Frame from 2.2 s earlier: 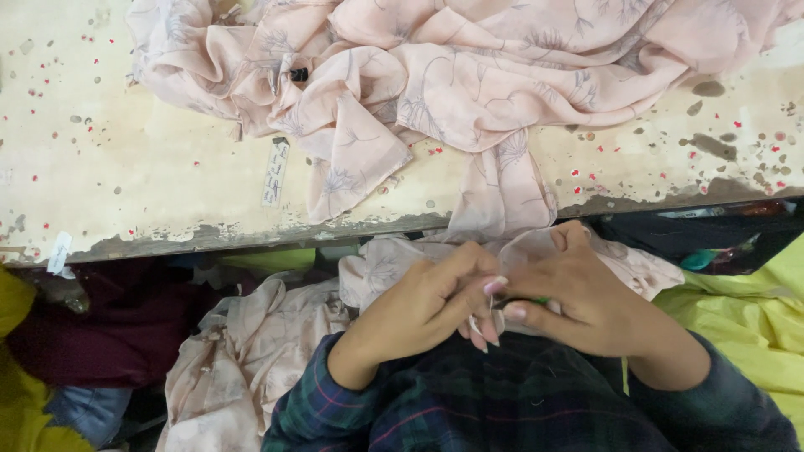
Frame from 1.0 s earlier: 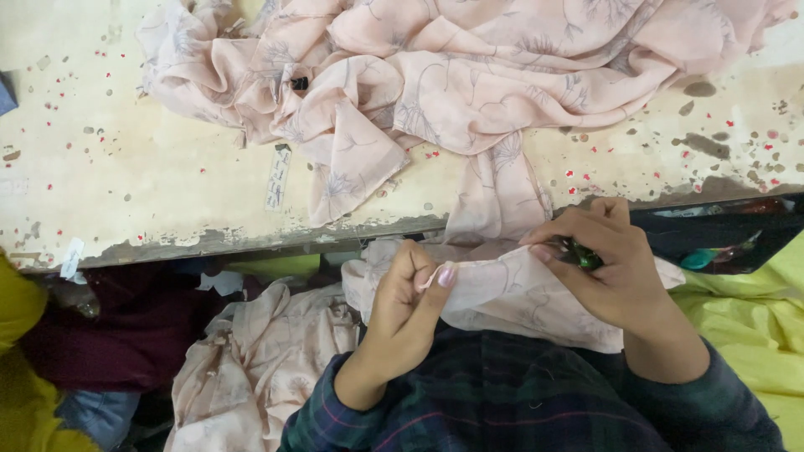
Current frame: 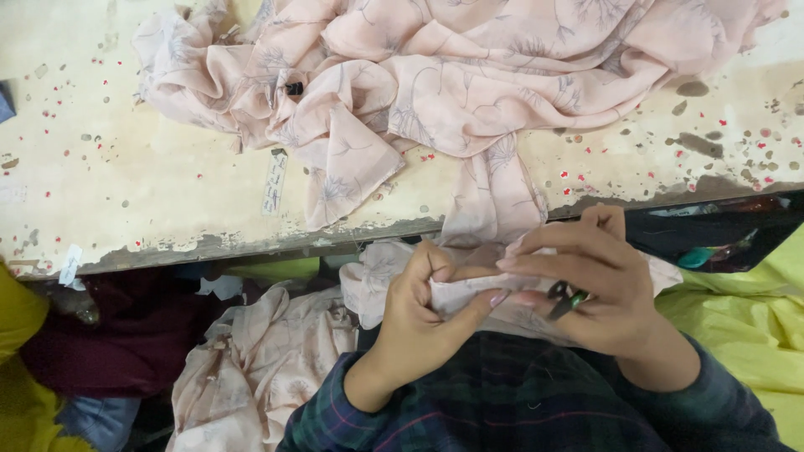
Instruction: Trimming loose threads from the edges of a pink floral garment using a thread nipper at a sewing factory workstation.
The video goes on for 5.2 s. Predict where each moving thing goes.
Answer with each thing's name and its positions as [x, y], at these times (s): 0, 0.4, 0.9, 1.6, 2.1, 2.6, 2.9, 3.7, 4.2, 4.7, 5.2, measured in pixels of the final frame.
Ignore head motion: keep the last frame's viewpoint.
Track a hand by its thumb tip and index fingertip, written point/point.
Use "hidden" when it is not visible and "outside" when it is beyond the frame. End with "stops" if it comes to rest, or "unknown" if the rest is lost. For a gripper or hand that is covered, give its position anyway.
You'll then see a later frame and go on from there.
pink floral garment: [490, 291] [501, 292] [495, 291] [491, 301] [464, 307] [505, 296] [505, 293] [480, 298] [465, 300] [477, 296] [549, 274]
green thread nipper: [568, 299] [637, 291] [552, 295] [560, 297] [628, 277] [590, 284] [560, 260] [672, 264] [732, 262] [682, 271] [655, 257]
left hand: [493, 292]/[441, 290] [496, 297]/[445, 293] [499, 306]/[449, 303] [456, 303]/[412, 306] [324, 303]/[271, 321] [489, 315]/[494, 265] [457, 292]/[481, 284] [297, 290]/[250, 305] [133, 329]/[108, 348] [199, 295]/[132, 298] [566, 281]/[563, 276]
right hand: [511, 287]/[507, 266] [573, 306]/[567, 271] [536, 295]/[527, 292] [526, 320]/[517, 293] [597, 287]/[584, 283] [556, 292]/[553, 290] [552, 281]/[541, 244] [638, 273]/[634, 252] [687, 263]/[679, 263] [646, 282]/[638, 259] [620, 261]/[608, 264]

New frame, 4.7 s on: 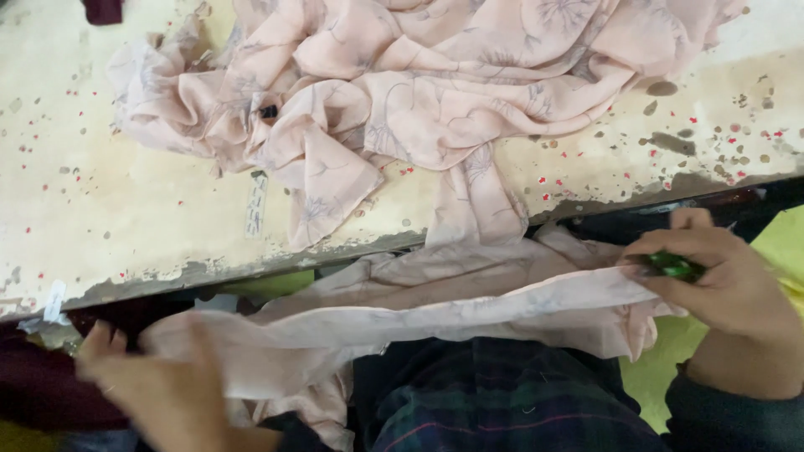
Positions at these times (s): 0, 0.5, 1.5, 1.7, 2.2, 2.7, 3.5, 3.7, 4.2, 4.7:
pink floral garment: [465, 304] [532, 279] [516, 267] [523, 267] [473, 263] [506, 266] [477, 281] [479, 286] [458, 287] [459, 288]
green thread nipper: [666, 266] [636, 255] [576, 263] [569, 256] [630, 256] [748, 230] [527, 306] [549, 264] [561, 286] [556, 307]
left hand: [185, 320]/[115, 328] [547, 286]/[544, 281] [522, 266]/[541, 257] [522, 270]/[538, 262] [219, 252]/[243, 254] [388, 266]/[330, 259] [477, 285]/[414, 255] [478, 291]/[422, 248] [467, 296]/[405, 250] [474, 295]/[413, 250]
right hand: [632, 279]/[623, 256] [602, 262]/[591, 264] [562, 268]/[542, 250] [569, 269]/[553, 239] [606, 272]/[620, 232] [703, 223]/[698, 219] [505, 259]/[496, 263] [511, 252]/[507, 263] [521, 310]/[529, 269] [510, 295]/[508, 269]

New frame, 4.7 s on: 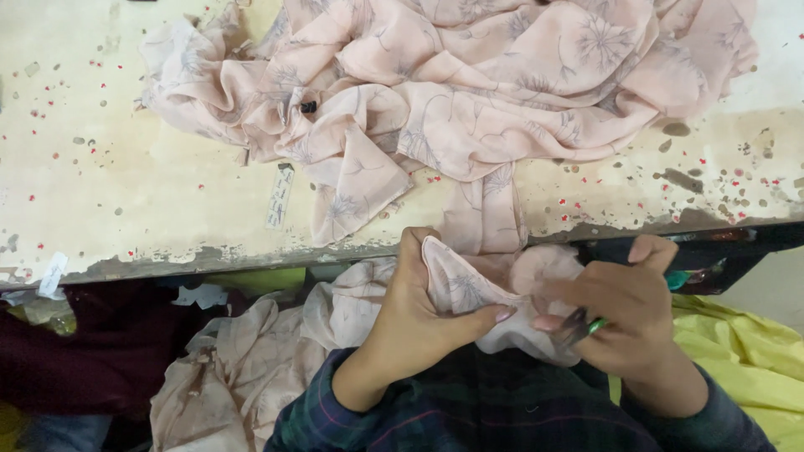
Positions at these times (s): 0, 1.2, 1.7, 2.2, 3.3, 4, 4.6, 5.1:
pink floral garment: [490, 304] [495, 304] [496, 304] [500, 304] [521, 308] stops
green thread nipper: [578, 329] [562, 321] [569, 321] [588, 316] [602, 339] [631, 355] [587, 301] [617, 279]
left hand: [505, 311]/[447, 263] [511, 324]/[456, 275] [518, 325]/[461, 275] [520, 328]/[466, 276] [526, 313]/[493, 313] [488, 295]/[479, 323] [501, 294]/[485, 311] [522, 317]/[566, 295]
right hand: [534, 314]/[532, 289] [572, 316]/[552, 319] [567, 319]/[552, 317] [585, 318]/[567, 312] [575, 303]/[594, 313] [563, 361]/[564, 340] [531, 303]/[540, 297] [566, 277]/[567, 270]

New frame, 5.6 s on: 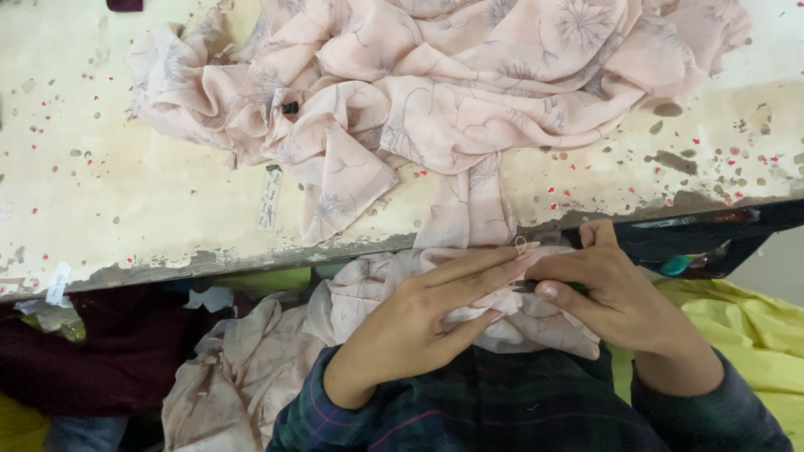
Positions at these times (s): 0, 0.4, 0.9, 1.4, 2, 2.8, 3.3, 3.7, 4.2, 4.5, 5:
pink floral garment: [502, 308] [501, 306] [482, 302] [508, 301] [507, 300] [506, 299] [509, 300] [505, 302] [513, 304] stops
green thread nipper: [533, 286] [551, 277] [582, 277] [583, 291] [585, 312] [554, 275] [561, 268] [577, 295] [598, 276] [570, 267] [540, 272]
left hand: [501, 310]/[531, 257] [497, 308]/[521, 253] [377, 229]/[303, 178] [508, 291]/[493, 282] [502, 292]/[474, 282] [515, 310]/[534, 249] [511, 310]/[527, 245] [526, 313]/[528, 240] [525, 314]/[549, 284] [519, 316]/[532, 253] [521, 317]/[534, 244]
right hand: [544, 285]/[525, 286] [540, 292]/[518, 278] [550, 282]/[552, 298] [536, 301]/[541, 278] [531, 298]/[532, 297] [552, 280]/[530, 269] [547, 285]/[519, 254] [528, 302]/[520, 298] [553, 266]/[550, 263] [575, 268]/[538, 258] [553, 276]/[531, 276]

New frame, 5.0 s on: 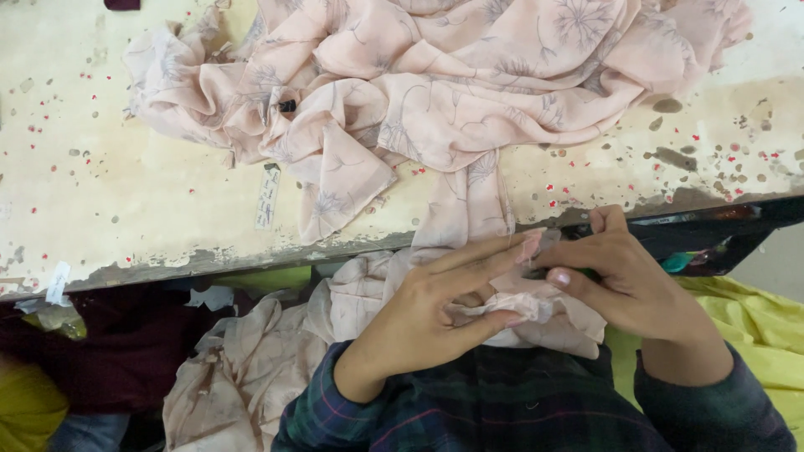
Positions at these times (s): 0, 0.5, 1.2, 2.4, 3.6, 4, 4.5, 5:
pink floral garment: [513, 304] [490, 299] [507, 303] [507, 301] [510, 301] [507, 293] stops
green thread nipper: [540, 271] [591, 275] [624, 297] [635, 291] [652, 264] [605, 270] [609, 288] [576, 302]
left hand: [521, 317]/[534, 243] [432, 250]/[401, 200] [483, 304]/[455, 310] [520, 316]/[511, 297] [470, 302]/[444, 300] [507, 303]/[453, 279] [508, 307]/[461, 279] [519, 314]/[470, 286]
right hand: [554, 276]/[531, 276] [560, 282]/[554, 283] [624, 287]/[583, 275] [585, 305]/[581, 303] [611, 267]/[603, 267] [561, 268]/[554, 255] [564, 322]/[575, 250] [542, 303]/[540, 300]

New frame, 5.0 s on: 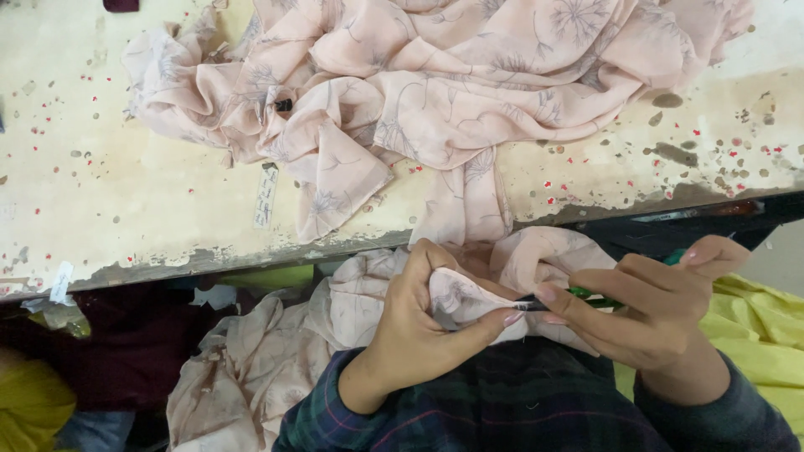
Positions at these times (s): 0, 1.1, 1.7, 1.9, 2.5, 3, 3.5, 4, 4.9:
green thread nipper: [572, 300] [679, 293] [565, 296] [564, 290] [571, 277] [595, 283] [624, 255] [612, 296] [574, 299]
left hand: [513, 312]/[463, 284] [496, 307]/[447, 278] [493, 300]/[441, 280] [497, 303]/[444, 280] [459, 280]/[459, 265] [504, 303]/[453, 290] [503, 305]/[452, 280] [501, 303]/[478, 290] [503, 311]/[478, 294]
right hand: [537, 301]/[535, 298] [624, 317]/[619, 304] [558, 306]/[542, 275] [555, 303]/[533, 280] [541, 278]/[534, 263] [564, 278]/[554, 277] [574, 248]/[569, 251] [556, 277]/[548, 273] [552, 290]/[538, 296]

